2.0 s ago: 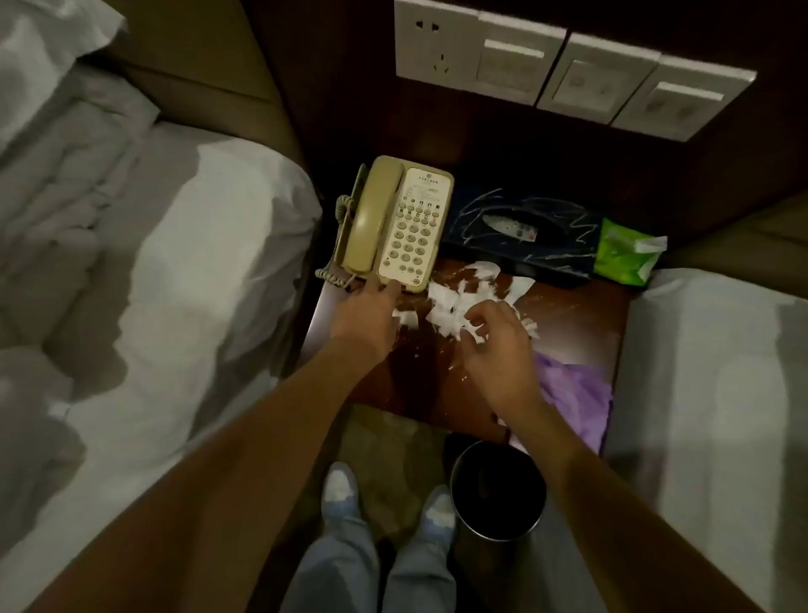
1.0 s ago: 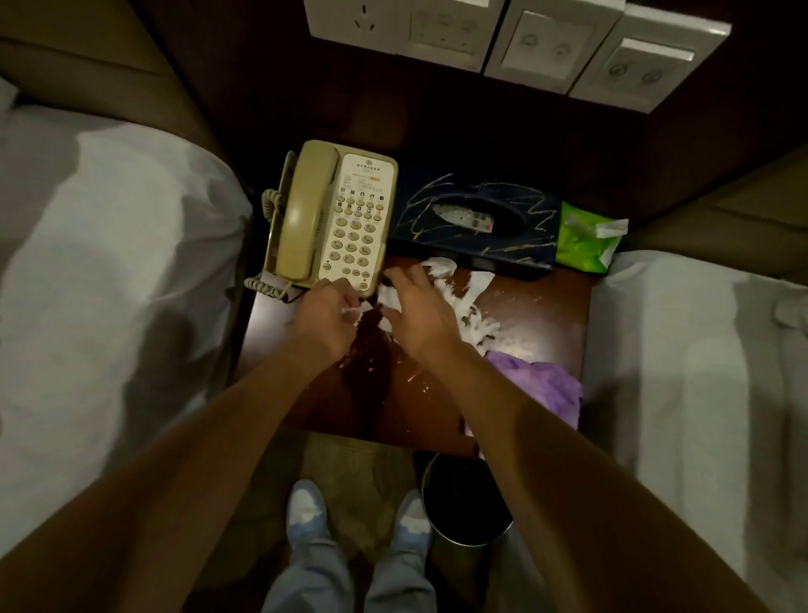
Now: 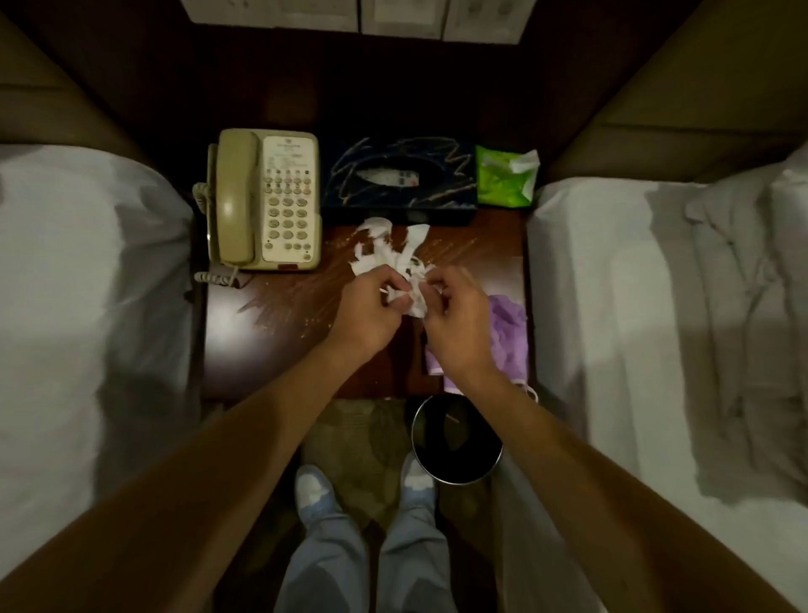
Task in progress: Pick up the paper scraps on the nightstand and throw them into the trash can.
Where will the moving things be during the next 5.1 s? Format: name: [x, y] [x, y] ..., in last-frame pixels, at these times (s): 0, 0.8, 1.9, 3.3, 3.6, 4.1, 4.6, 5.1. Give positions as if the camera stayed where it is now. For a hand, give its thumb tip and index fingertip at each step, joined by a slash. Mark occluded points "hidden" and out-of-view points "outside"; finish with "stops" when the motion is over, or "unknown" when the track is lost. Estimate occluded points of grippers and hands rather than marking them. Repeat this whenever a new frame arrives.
white paper scraps: [410, 298] [467, 441] hidden hidden hidden hidden hidden hidden
white paper scraps: [374, 259] [374, 259] [374, 259] [346, 273] [370, 261] [384, 260] [381, 251] [434, 251]
left hand: [406, 298]/[407, 294] [473, 459]/[474, 442] [367, 284]/[352, 269] [345, 285]/[342, 272] [362, 266]/[368, 258] [363, 266]/[364, 251] [361, 261]/[367, 246] [426, 258]/[432, 241]
right hand: [428, 288]/[425, 285] [472, 459]/[469, 450] [404, 282]/[401, 273] [353, 295]/[346, 273] [375, 266]/[370, 264] [402, 258]/[399, 254] [382, 257]/[384, 251] [443, 254]/[447, 246]

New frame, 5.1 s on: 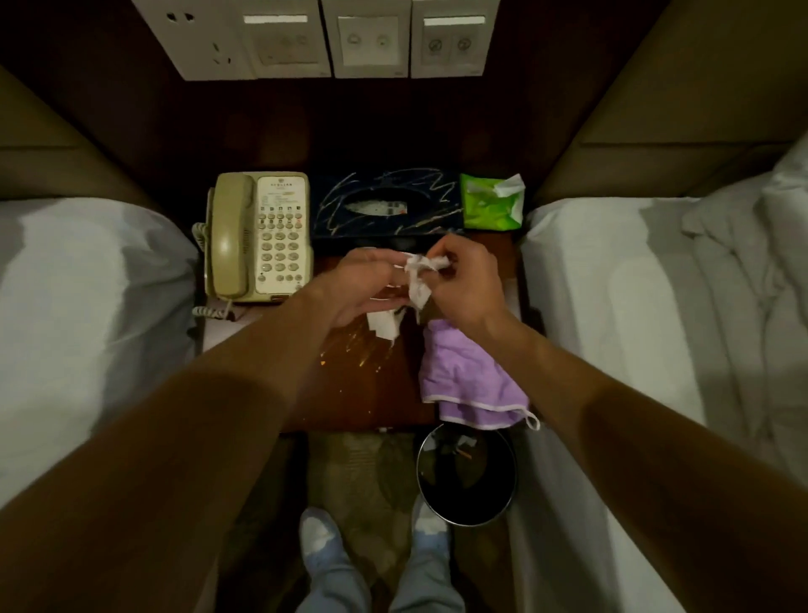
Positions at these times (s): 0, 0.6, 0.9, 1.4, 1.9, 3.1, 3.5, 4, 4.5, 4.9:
white paper scraps: [420, 276] [545, 494] [498, 470] hidden hidden hidden hidden hidden hidden hidden
white paper scraps: [385, 324] [385, 324] [385, 324] [385, 324] [385, 324] [378, 300] [383, 292] [387, 293] [409, 277] [409, 284]
left hand: [410, 282]/[416, 265] [540, 494]/[545, 479] [499, 484]/[490, 463] [503, 447]/[496, 451] [400, 316]/[396, 295] [366, 314]/[368, 301] [371, 302]/[374, 292] [394, 290]/[394, 287] [381, 336]/[390, 286] [379, 300]/[385, 278]
right hand: [426, 277]/[429, 268] [552, 498]/[550, 491] [502, 488]/[496, 477] [522, 454]/[523, 445] [455, 312]/[450, 299] [401, 318]/[386, 305] [412, 304]/[398, 293] [402, 300]/[390, 287] [420, 283]/[424, 274] [427, 286]/[426, 277]

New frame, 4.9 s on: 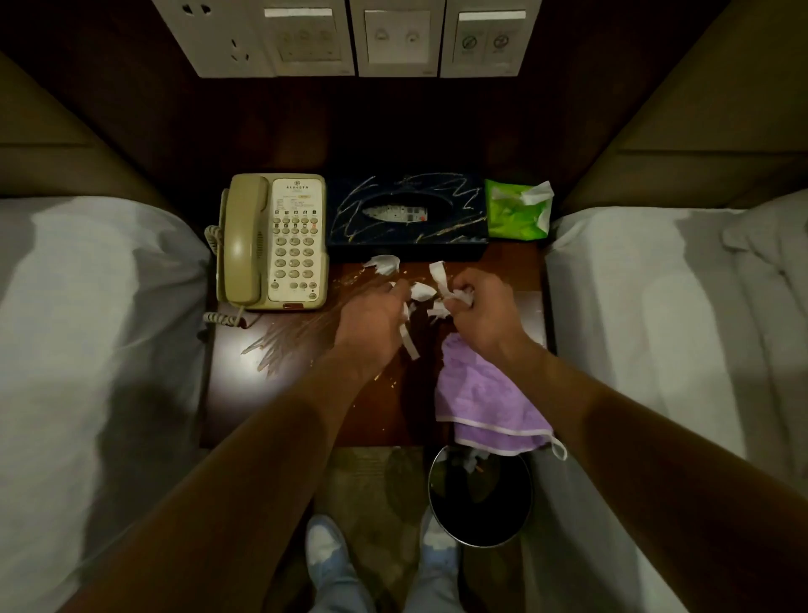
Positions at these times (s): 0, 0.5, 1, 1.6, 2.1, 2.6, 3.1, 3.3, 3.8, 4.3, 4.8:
white paper scraps: [432, 298] [424, 304] [421, 291] [567, 404] [532, 510] [516, 487] hidden hidden hidden hidden hidden
long white paper scrap: hidden hidden hidden [408, 310] [408, 310] [408, 310] [408, 310] [408, 310] [427, 317] [424, 310] [361, 286]
left hand: [398, 313]/[406, 289] [395, 298]/[406, 288] [419, 296]/[419, 279] [551, 417]/[566, 408] [524, 525]/[517, 496] [509, 495]/[509, 492] [570, 415]/[571, 417] [470, 334]/[470, 312] [415, 331]/[413, 286] [396, 333]/[415, 295] [352, 303]/[350, 266]
right hand: [450, 300]/[450, 291] [434, 311]/[432, 296] [425, 300]/[426, 294] [573, 422]/[583, 420] [538, 533]/[538, 520] [528, 508]/[527, 498] [603, 397]/[609, 398] [551, 340]/[555, 340] [450, 334]/[444, 321] [452, 324]/[443, 309] [403, 291]/[402, 283]

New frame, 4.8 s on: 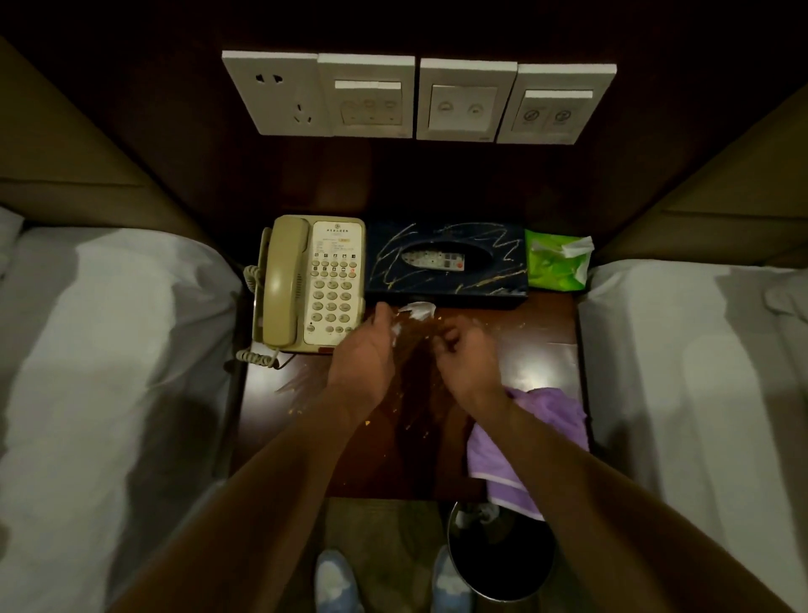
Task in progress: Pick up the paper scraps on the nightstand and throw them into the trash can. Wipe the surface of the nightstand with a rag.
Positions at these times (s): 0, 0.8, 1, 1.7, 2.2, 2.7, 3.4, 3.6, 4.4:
long white paper scrap: [395, 330] [368, 341] [379, 343] [534, 482] [527, 566] hidden hidden hidden hidden
curled white paper scrap: [419, 310] [424, 312] [431, 329] [577, 480] [561, 590] hidden hidden hidden hidden
purple rag: [524, 445] [524, 445] [524, 445] [524, 445] [524, 445] [524, 445] [522, 436] [513, 440] [517, 460]
left hand: [388, 350]/[388, 314] [375, 349]/[376, 336] [369, 347]/[378, 343] [547, 481]/[542, 484] [526, 591]/[531, 571] [536, 566]/[535, 539] [494, 448]/[499, 410] [471, 431]/[475, 396] [461, 438]/[467, 415]
right hand: [439, 340]/[438, 331] [424, 318]/[429, 313] [438, 339]/[431, 325] [586, 490]/[574, 482] [572, 596]/[573, 597] [599, 596]/[594, 562] [501, 470]/[520, 414] [506, 456]/[516, 392] [501, 429]/[515, 400]

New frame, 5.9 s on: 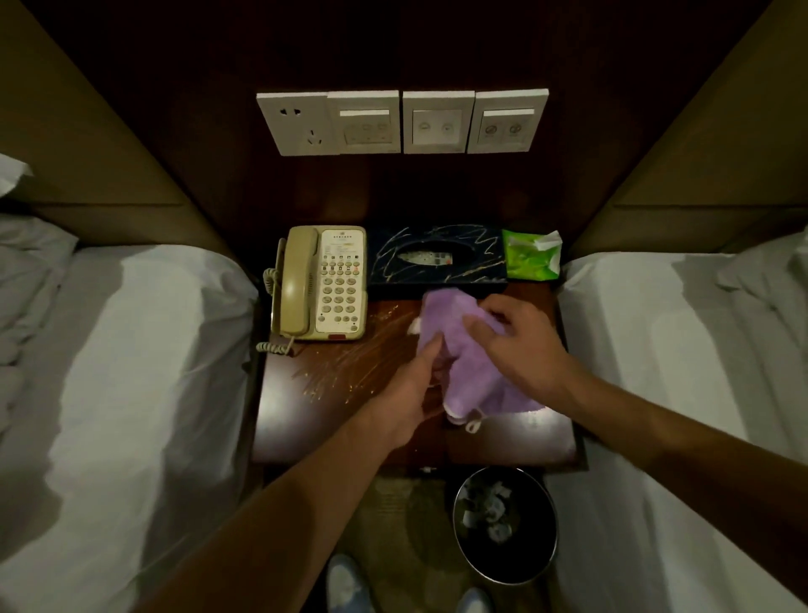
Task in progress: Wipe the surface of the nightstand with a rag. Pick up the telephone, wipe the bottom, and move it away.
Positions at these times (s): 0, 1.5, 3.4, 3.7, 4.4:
purple rag: [470, 356] [316, 381] [282, 351] [290, 349] [247, 345]
beige corded telephone: [322, 283] [322, 283] hidden [334, 275] [300, 273]
left hand: [444, 330]/[464, 352] [291, 325]/[290, 336] [286, 283]/[284, 293] [287, 287]/[291, 298] [249, 286]/[255, 298]
right hand: [468, 316]/[471, 326] [310, 375]/[333, 338] unknown

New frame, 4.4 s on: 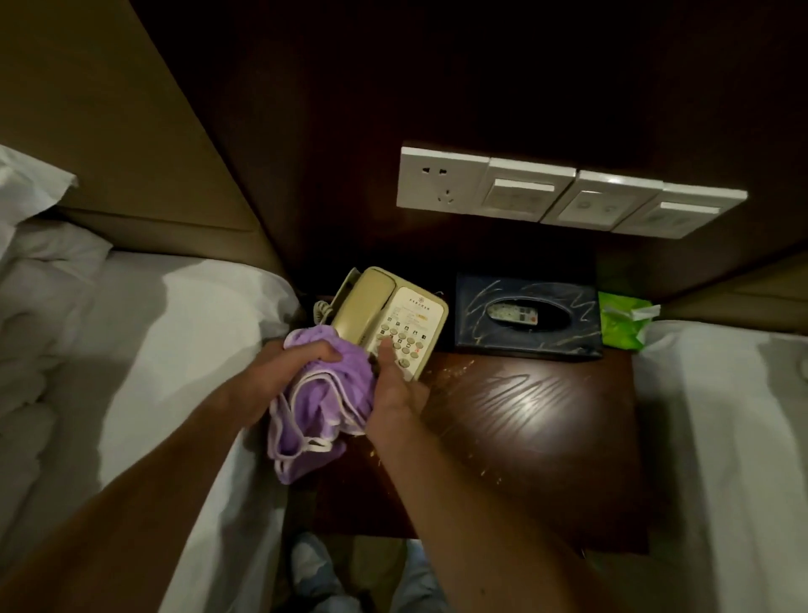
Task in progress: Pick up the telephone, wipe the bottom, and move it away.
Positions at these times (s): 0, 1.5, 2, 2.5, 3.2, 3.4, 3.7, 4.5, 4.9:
purple rag: [318, 402] [498, 322] [451, 356] [472, 347] [461, 372] [456, 370] [432, 369] [427, 349] [369, 454]
beige corded telephone: [385, 329] [567, 327] [554, 330] [543, 332] stops
green tissue pack: [626, 321] [626, 321] [626, 321] [626, 321] [636, 335] [679, 301] [588, 279] [554, 278] [554, 278]
left hand: [342, 355]/[334, 353] [512, 289]/[513, 286] [468, 310]/[461, 316] [481, 313]/[476, 312] [468, 331]/[470, 338] [464, 326]/[464, 332] [437, 325]/[445, 322] [435, 324]/[418, 310] [393, 356]/[384, 394]

